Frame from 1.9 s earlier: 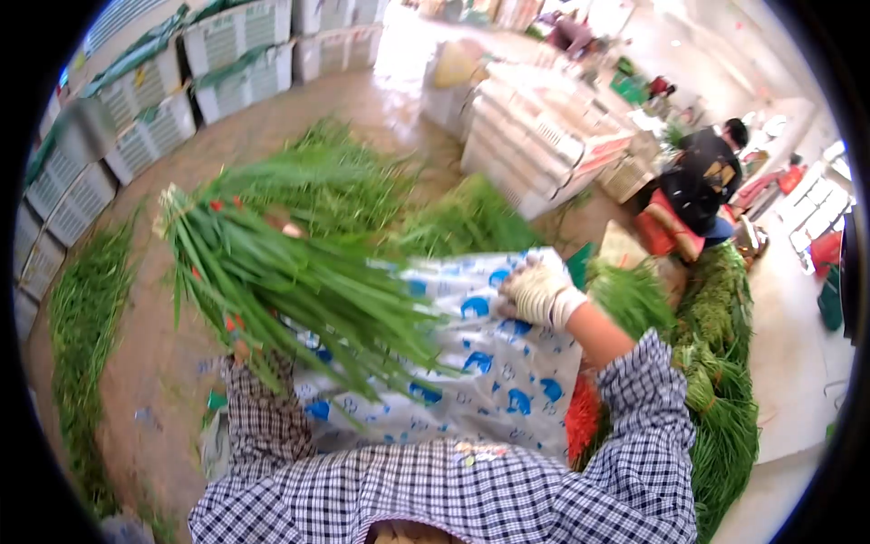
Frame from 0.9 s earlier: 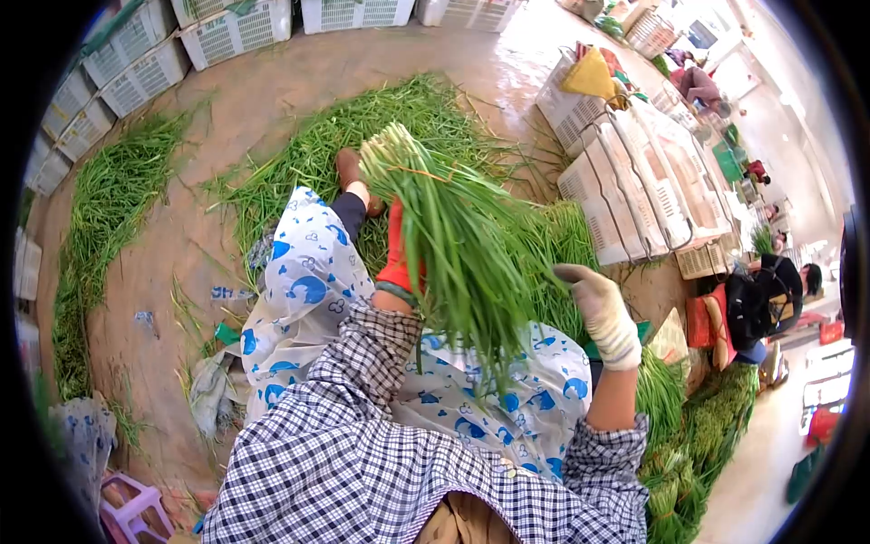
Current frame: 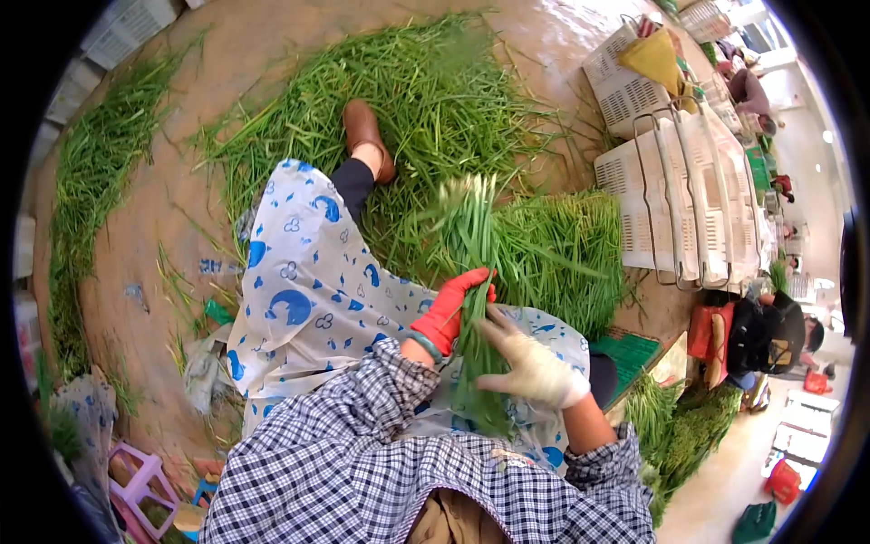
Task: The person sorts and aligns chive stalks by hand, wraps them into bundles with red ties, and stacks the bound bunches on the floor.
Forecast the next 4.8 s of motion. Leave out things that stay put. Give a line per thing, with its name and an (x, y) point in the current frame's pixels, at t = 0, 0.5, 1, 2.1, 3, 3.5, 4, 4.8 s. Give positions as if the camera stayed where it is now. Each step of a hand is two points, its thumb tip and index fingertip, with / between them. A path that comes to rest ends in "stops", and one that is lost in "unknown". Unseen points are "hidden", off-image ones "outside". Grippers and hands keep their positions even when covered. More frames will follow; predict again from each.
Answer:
large bunch of green chives: (473, 292) (433, 321) (416, 322) (416, 285) (420, 294) (448, 285) (449, 300) (474, 298)
left hand: (481, 271)/(490, 276) (441, 387)/(436, 334) (437, 366)/(435, 312) (431, 348)/(418, 290) (429, 342)/(407, 282) (437, 352)/(413, 286) (452, 360)/(435, 294) (438, 362)/(434, 300)
right hand: (488, 366)/(481, 306) (610, 115)/(575, 106) (463, 250)/(449, 236) (568, 26)/(577, 21) (485, 202)/(470, 120) (503, 68)/(502, 61) (440, 210)/(430, 199) (481, 198)/(484, 187)

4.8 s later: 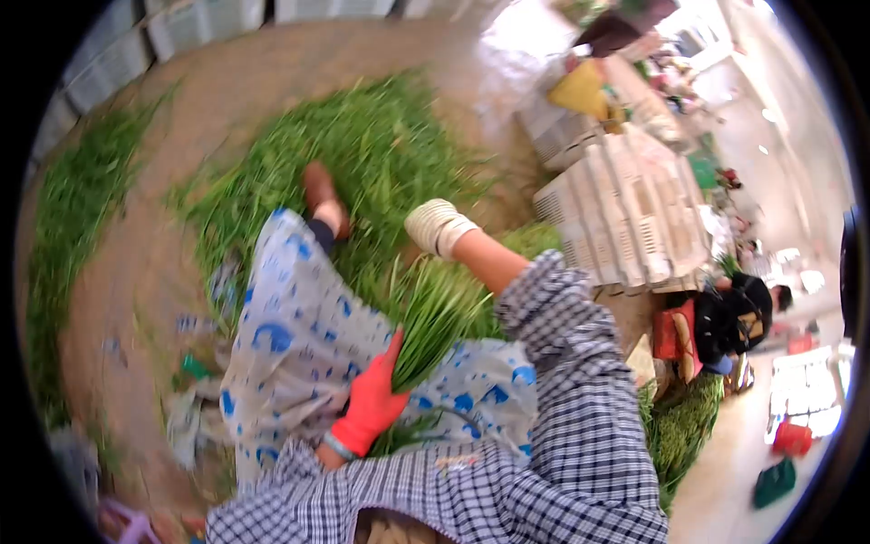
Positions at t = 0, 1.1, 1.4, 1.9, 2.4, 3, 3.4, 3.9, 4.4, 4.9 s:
large bunch of green chives: (428, 326) (403, 335) (390, 337) (391, 337) (400, 339) (354, 348) (359, 344) (401, 357) (409, 355) (408, 349)
left hand: (406, 385)/(395, 332) (401, 402)/(395, 353) (401, 398)/(382, 349) (401, 399)/(378, 348) (382, 425)/(392, 379) (356, 416)/(362, 406) (363, 429)/(373, 404) (385, 454)/(392, 394) (390, 439)/(392, 386) (400, 423)/(382, 370)
right hand: (425, 244)/(427, 234) (443, 232)/(430, 216) (456, 248)/(450, 233) (434, 286)/(434, 268) (554, 104)/(556, 87) (449, 219)/(448, 185) (408, 316)/(392, 276) (503, 132)/(499, 117) (470, 158)/(468, 144) (485, 313)/(430, 254)

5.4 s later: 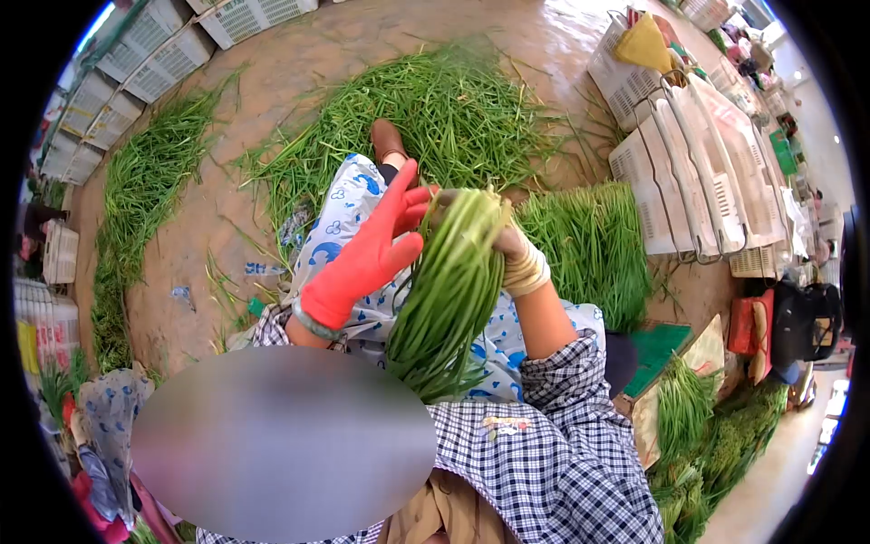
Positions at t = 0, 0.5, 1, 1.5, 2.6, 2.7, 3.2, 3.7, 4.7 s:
large bunch of green chives: (451, 286) (448, 299) (445, 303) (435, 290) (446, 284) (460, 246) (493, 186) (423, 340) (430, 350)
left hand: (420, 245)/(415, 181) (442, 238)/(438, 182) (356, 132)/(385, 126) (463, 238)/(445, 169) (417, 161)/(410, 128) (330, 104)/(322, 82) (309, 15)/outside (435, 287)/(449, 265) (384, 349)/(426, 335)
right hand: (492, 223)/(442, 190) (508, 236)/(472, 212) (519, 238)/(480, 214) (474, 222)/(461, 204) (530, 186)/(524, 181) (630, 184)/(612, 175) (629, 142)/(613, 105) (482, 291)/(470, 265) (471, 271)/(465, 263)

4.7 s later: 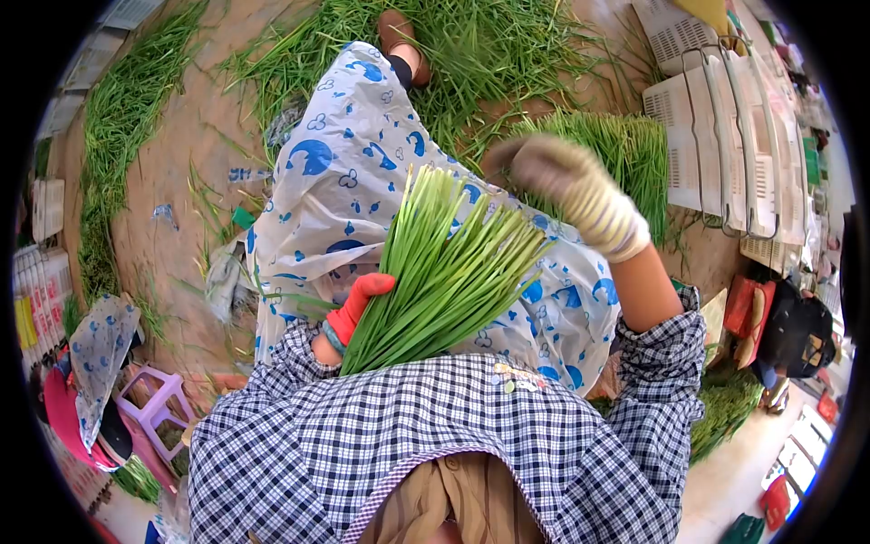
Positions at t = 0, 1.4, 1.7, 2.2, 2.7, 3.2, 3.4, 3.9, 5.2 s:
large bunch of green chives: (442, 279) (454, 276) (456, 282) (490, 291) (447, 309) (453, 337) (456, 338) (728, 404) (769, 432)
left hand: (385, 276)/(436, 258) (395, 302)/(443, 267) (406, 322)/(451, 280) (448, 336)/(470, 295) (414, 331)/(473, 300) (458, 348)/(479, 291) (484, 348)/(511, 292) (492, 181)/(571, 146) (737, 389)/(794, 382)
right hand: (515, 188)/(506, 175) (563, 113)/(569, 98) (485, 148)/(487, 134) (561, 270)/(519, 204) (563, 267)/(521, 235) (607, 274)/(528, 226) (536, 257)/(549, 202) unknown

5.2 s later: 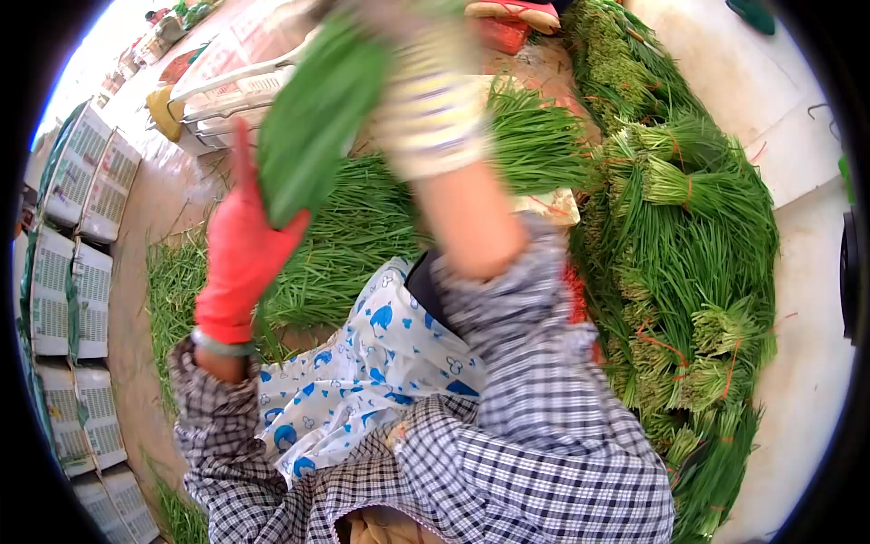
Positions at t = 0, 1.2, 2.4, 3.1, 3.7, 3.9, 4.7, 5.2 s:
large bunch of green chives: (326, 109) (526, 131) (516, 133) (512, 128) (480, 129) (473, 143) stops
bunch of trimmed chives: (537, 139) (540, 138) (523, 143) (520, 134) (497, 126) (487, 141) (474, 141) (474, 141)
left hand: (301, 216)/(234, 133) (487, 175)/(467, 127) (475, 175)/(479, 120) (470, 165)/(465, 110) (459, 154)/(452, 129) (418, 231)/(415, 198) (353, 316)/(355, 311) (306, 273)/(304, 264)
right hand: (372, 10)/outside (496, 187)/(483, 129) (554, 206)/(558, 203) (531, 208)/(537, 208) (480, 149)/(479, 130) (478, 131)/(478, 112) (282, 204)/(276, 171) (288, 207)/(283, 186)

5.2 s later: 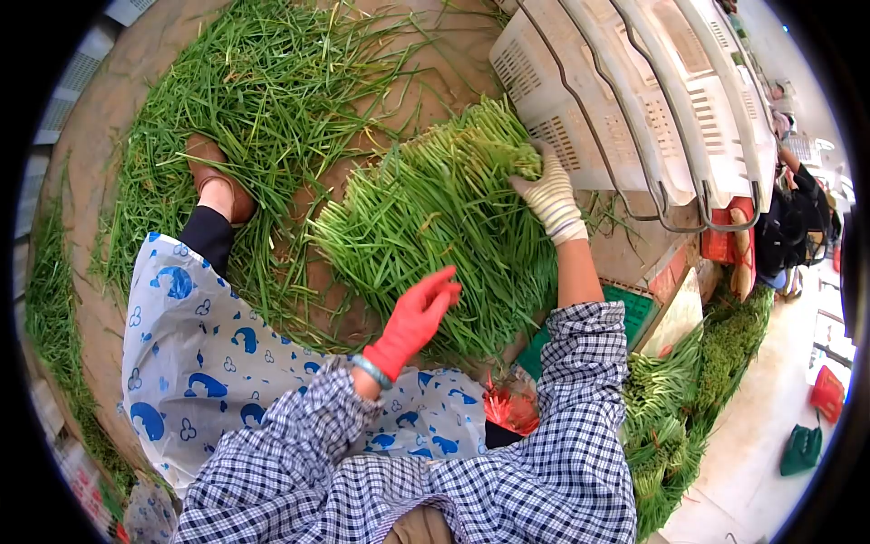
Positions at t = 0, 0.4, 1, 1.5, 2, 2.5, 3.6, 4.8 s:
small handful of green chives: (517, 184) (494, 172) (634, 260) (523, 377) (398, 366) (374, 389) (288, 452) (316, 439)
left hand: (448, 296)/(451, 270) (472, 201)/(457, 173) (494, 209)/(524, 178) (523, 448)/(520, 317) (327, 340)/(380, 332) (364, 385)/(380, 382) (280, 490)/(271, 468) (270, 477)/(288, 471)
right hand: (510, 178)/(533, 143) (478, 168)/(497, 146) (701, 257)/(720, 247) (566, 344)/(577, 274) (370, 405)/(364, 342) (383, 470)/(377, 436) (325, 470)/(291, 440) (344, 353)/(342, 337)

